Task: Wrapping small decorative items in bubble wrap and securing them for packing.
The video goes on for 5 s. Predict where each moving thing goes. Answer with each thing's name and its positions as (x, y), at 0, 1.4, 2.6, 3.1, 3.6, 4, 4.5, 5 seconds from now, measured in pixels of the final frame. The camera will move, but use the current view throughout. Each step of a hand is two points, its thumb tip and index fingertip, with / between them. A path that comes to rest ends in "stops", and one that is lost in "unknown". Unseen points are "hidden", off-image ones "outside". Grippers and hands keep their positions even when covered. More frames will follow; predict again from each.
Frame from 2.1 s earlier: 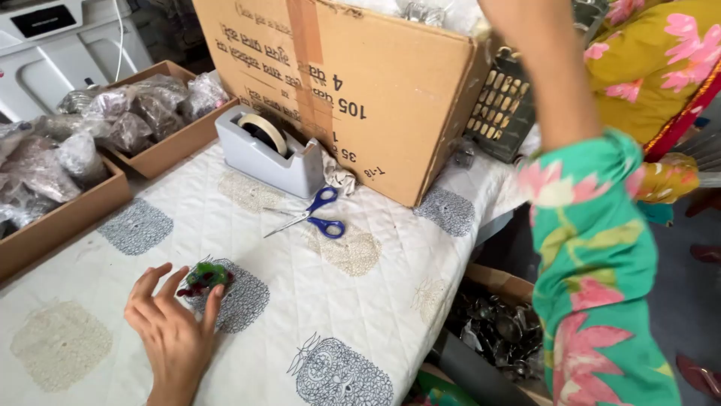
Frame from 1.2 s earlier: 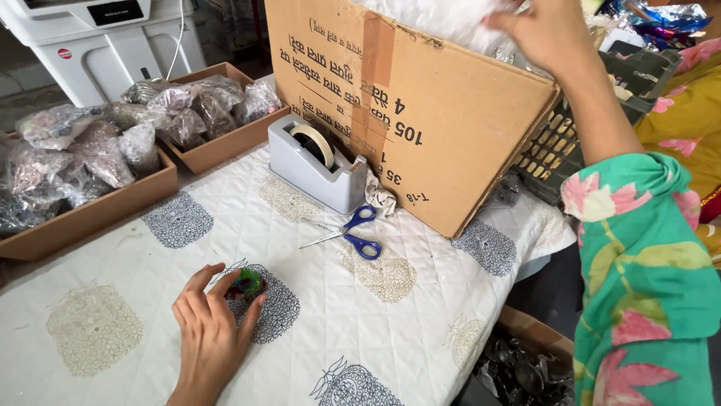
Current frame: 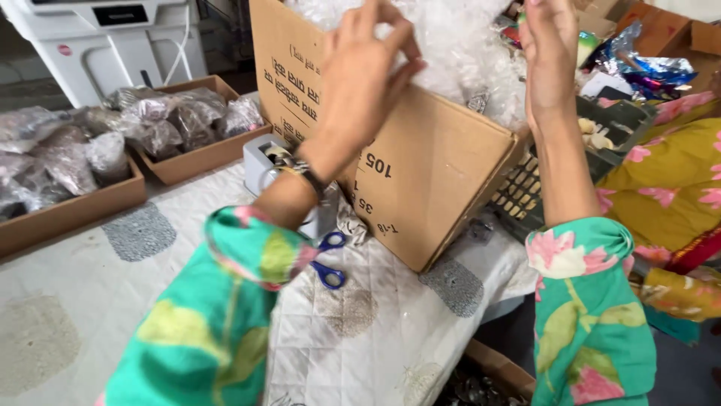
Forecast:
bunch of clear bubble wrap: (456, 45) (373, 39) (429, 47) (459, 71) (459, 71) (459, 71) (459, 71) (457, 63)
left hand: (417, 71)/(408, 50) (299, 26)/(294, 32) (425, 59)/(418, 33) unknown
right hand: (540, 8)/outside (459, 92)/(456, 60) (453, 76)/(450, 69) (448, 100)/(423, 84) (463, 93)/(475, 72) (464, 152)/(450, 145) (465, 85)/(466, 76) (491, 35)/(483, 34)

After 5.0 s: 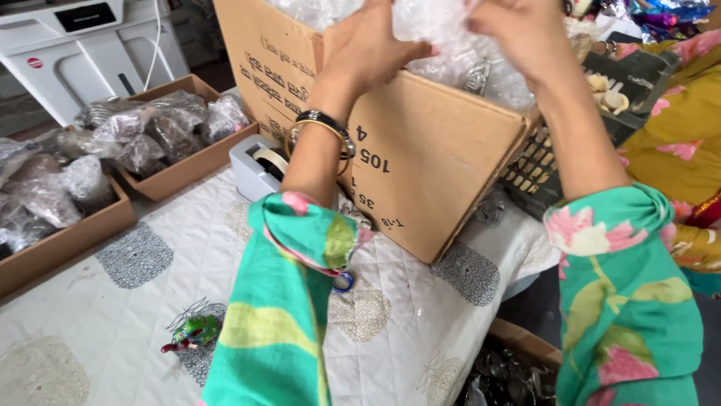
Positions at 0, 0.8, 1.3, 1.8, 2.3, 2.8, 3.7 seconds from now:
bunch of clear bubble wrap: (451, 39) (483, 45) stops
left hand: (437, 42)/(395, 19) (398, 46)/(415, 54) (436, 54)/(411, 59) (432, 48)/(411, 65) (424, 39)/(404, 62) (425, 39)/(408, 62) (431, 34)/(405, 36)
right hand: outside (498, 133)/(477, 123) (486, 142)/(464, 122) (474, 134)/(459, 123) (465, 122)/(455, 114) (462, 125)/(455, 114) (485, 112)/(464, 98)

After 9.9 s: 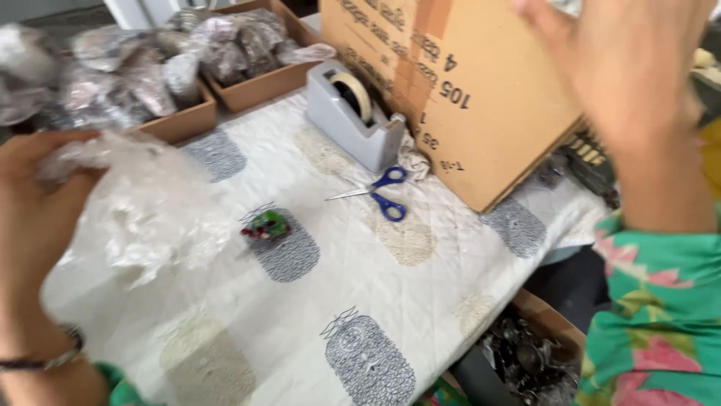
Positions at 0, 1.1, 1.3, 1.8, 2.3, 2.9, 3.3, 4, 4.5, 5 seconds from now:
thin clear bubble wrap piece: (152, 209) (116, 197) (132, 194) (150, 205) (164, 218) (165, 197) (191, 237) (169, 201) (91, 122) (176, 150)
clear bubble wrap sheet: hidden (308, 94) (310, 83) (280, 128) (278, 134) (251, 180) (261, 166) (197, 133) (188, 121) (275, 23)
left hand: (93, 166)/(87, 140) (90, 169)/(72, 120) (103, 150)/(99, 134) (123, 140)/(106, 134) (133, 147)/(117, 144) (138, 140)/(115, 113) (219, 155)/(203, 146) (118, 116)/(129, 98) (81, 134)/(100, 122) (109, 98)/(117, 119)

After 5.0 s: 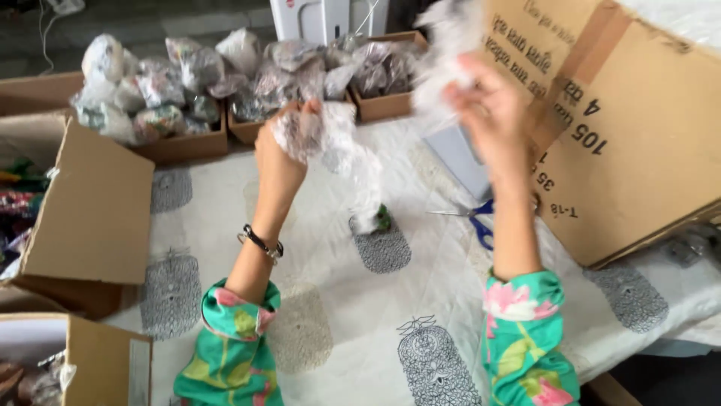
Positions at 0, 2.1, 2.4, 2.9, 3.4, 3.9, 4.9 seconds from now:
thin clear bubble wrap piece: (338, 147) outside outside hidden hidden hidden hidden
clear bubble wrap sheet: (447, 59) (405, 100) (405, 103) (407, 104) (409, 95) (383, 131) (368, 144)
left hand: (311, 99)/(305, 115) outside outside outside outside (375, 158)/(347, 135) (315, 133)/(314, 129)
right hand: (442, 92)/(457, 55) (395, 139)/(407, 95) (398, 137)/(410, 93) (401, 138)/(415, 95) (403, 135)/(413, 97) (388, 146)/(385, 130) (409, 138)/(396, 126)

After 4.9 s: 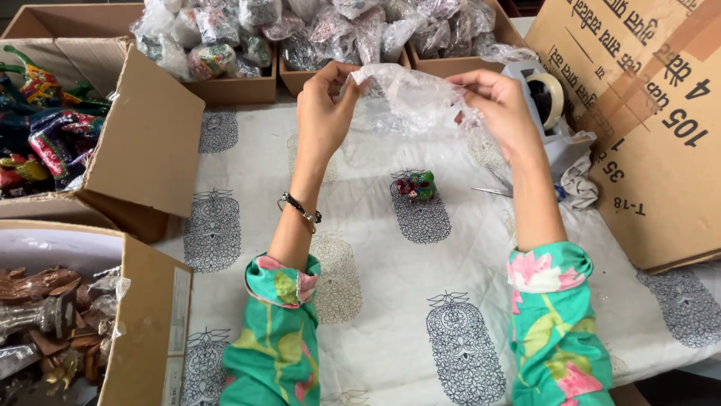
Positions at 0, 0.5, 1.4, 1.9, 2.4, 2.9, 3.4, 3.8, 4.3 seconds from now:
clear bubble wrap sheet: (415, 99) (395, 106) (420, 124) (379, 140) (432, 133) (407, 136) (433, 105) (400, 129) (434, 104)
left hand: (361, 80)/(360, 75) (378, 93)/(362, 93) (372, 96)/(369, 92) (378, 92)/(378, 105) (393, 127)/(381, 86) (400, 119)/(393, 83) (368, 77)/(355, 53) (363, 73)/(347, 49) (408, 100)/(382, 42)
right hand: (460, 99)/(449, 84) (401, 121)/(415, 47) (488, 73)/(466, 49) (444, 78)/(439, 54) (461, 84)/(461, 84) (425, 124)/(424, 102) (496, 56)/(498, 55) (484, 98)/(488, 54) (434, 99)/(433, 78)

